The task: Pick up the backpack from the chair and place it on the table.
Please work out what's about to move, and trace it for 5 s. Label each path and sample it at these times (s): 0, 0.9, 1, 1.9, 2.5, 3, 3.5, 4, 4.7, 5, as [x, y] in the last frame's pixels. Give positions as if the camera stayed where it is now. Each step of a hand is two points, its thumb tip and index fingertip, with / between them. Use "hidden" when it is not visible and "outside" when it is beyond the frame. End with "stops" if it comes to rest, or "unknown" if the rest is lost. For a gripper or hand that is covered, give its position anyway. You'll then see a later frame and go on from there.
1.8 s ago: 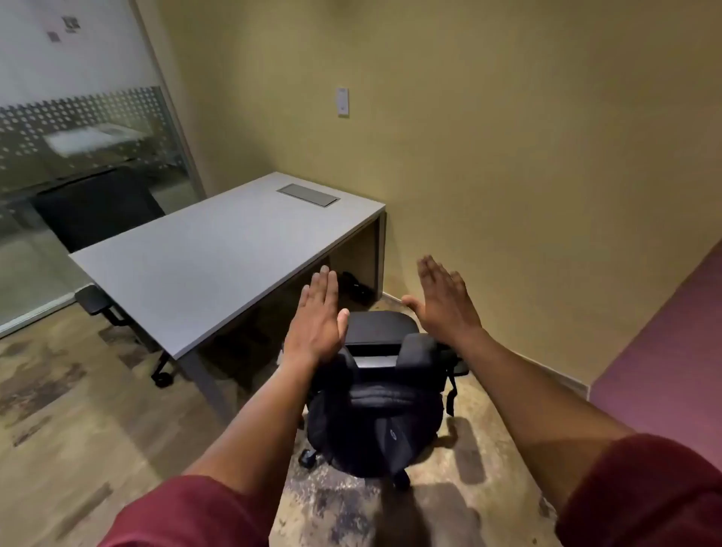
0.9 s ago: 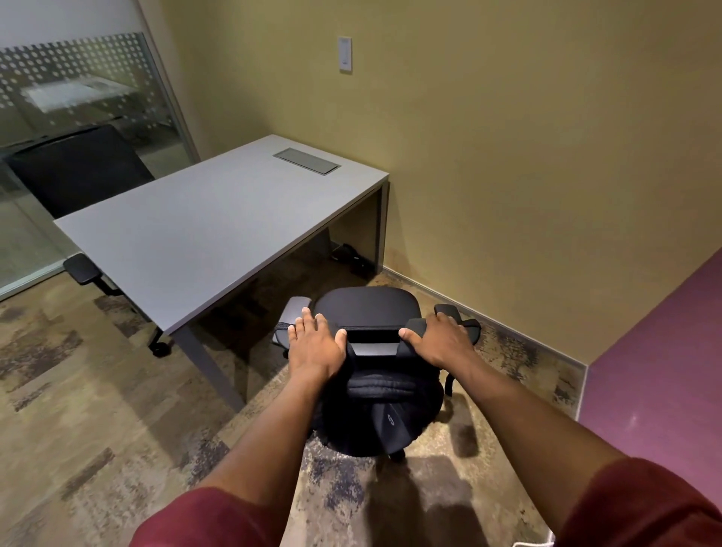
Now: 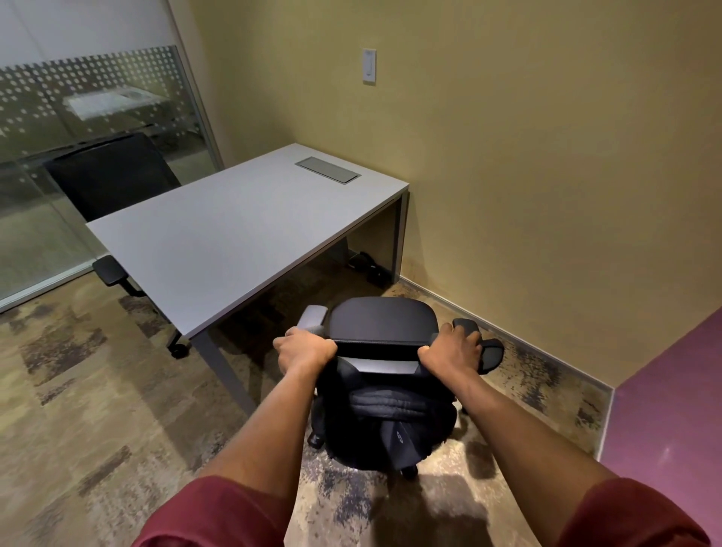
black backpack: [389, 418] [386, 429] [389, 432] [435, 447] [492, 488] [597, 471] [652, 426] [654, 376] [618, 261] [596, 229]
left hand: [328, 347]/[294, 340] [304, 362]/[271, 366] [305, 368]/[272, 373] [363, 386]/[336, 386] [417, 391]/[390, 390] [557, 463]/[547, 406] [618, 353]/[625, 339] [633, 291]/[647, 277] [586, 212]/[588, 204] [563, 191]/[567, 184]
right hand: [428, 350]/[446, 336] [434, 354]/[456, 335] [436, 356]/[457, 337] [496, 364]/[525, 348] [539, 384]/[576, 369] [632, 356]/[681, 342] outside [695, 329]/[695, 307] [659, 225]/[650, 213] [633, 201]/[622, 190]

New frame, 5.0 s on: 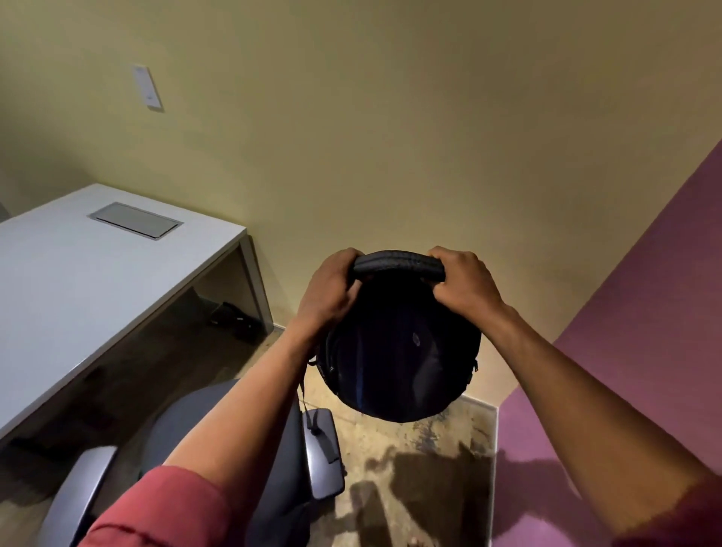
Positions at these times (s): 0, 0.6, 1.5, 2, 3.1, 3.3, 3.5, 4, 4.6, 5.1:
black backpack: [397, 341] [359, 277] [270, 236] [210, 191] [152, 159] [153, 166] [140, 170] [145, 171] [177, 164] [179, 170]
left hand: [358, 279]/[360, 267] [319, 229]/[320, 217] [208, 174]/[214, 164] [157, 136]/[130, 127] [116, 127]/[64, 107] [110, 132]/[87, 122] [99, 130]/[84, 121] [150, 126]/[136, 126] [201, 150]/[180, 152] [162, 188]/[157, 181]
right hand: [441, 284]/[427, 269] [384, 219]/[370, 211] [266, 166]/[260, 163] [203, 121]/[198, 119] [136, 97]/[129, 91] [143, 99]/[127, 92] [130, 97]/[125, 88] [113, 108]/[121, 107] [170, 108]/[169, 91] [173, 114]/[166, 95]

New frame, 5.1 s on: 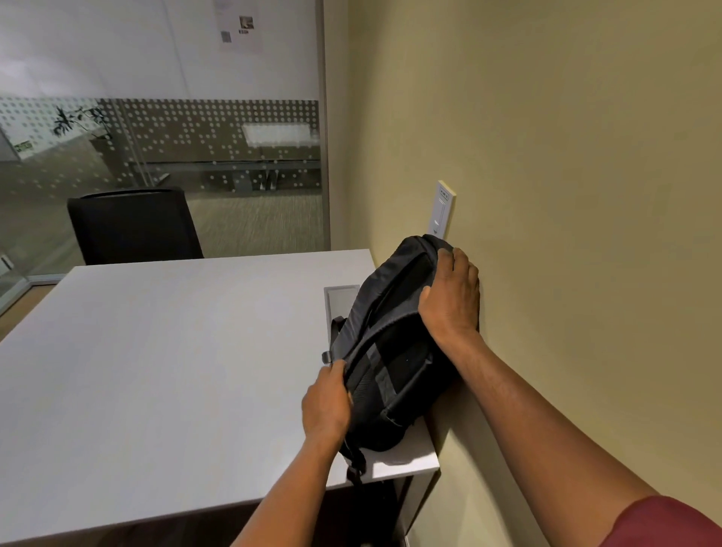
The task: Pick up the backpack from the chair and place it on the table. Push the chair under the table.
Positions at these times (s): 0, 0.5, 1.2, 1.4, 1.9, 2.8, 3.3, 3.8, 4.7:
left hand: [337, 382]/[343, 363] [383, 412]/[366, 367] [285, 486]/[261, 424] outside/[212, 483] outside outside unknown
right hand: [433, 287]/[446, 252] [427, 298]/[446, 260] [351, 402]/[384, 352] [310, 478]/[354, 418] outside outside unknown

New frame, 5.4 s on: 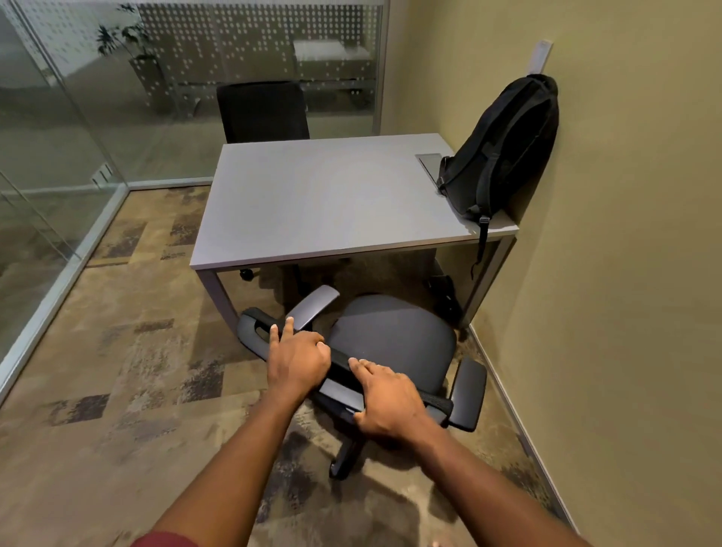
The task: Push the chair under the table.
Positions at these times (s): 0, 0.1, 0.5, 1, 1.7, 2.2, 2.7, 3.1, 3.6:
black office chair with gray armrests: [370, 372] [376, 361] [391, 347] [402, 332] [399, 317] [392, 305] [386, 299] stops
left hand: [321, 342]/[324, 340] [332, 335]/[335, 331] [365, 312]/[358, 317] [405, 305]/[397, 311] [406, 268]/[401, 266] [389, 242]/[385, 241] [374, 224]/[372, 223] [363, 217]/[364, 216] [362, 215]/[362, 215]
right hand: [357, 409]/[355, 353] [382, 397]/[372, 345] [440, 357]/[414, 317] [486, 323]/[456, 290] [471, 291]/[457, 263] [446, 242]/[438, 238] [427, 223]/[424, 222] [417, 213]/[414, 214] [416, 211]/[414, 213]

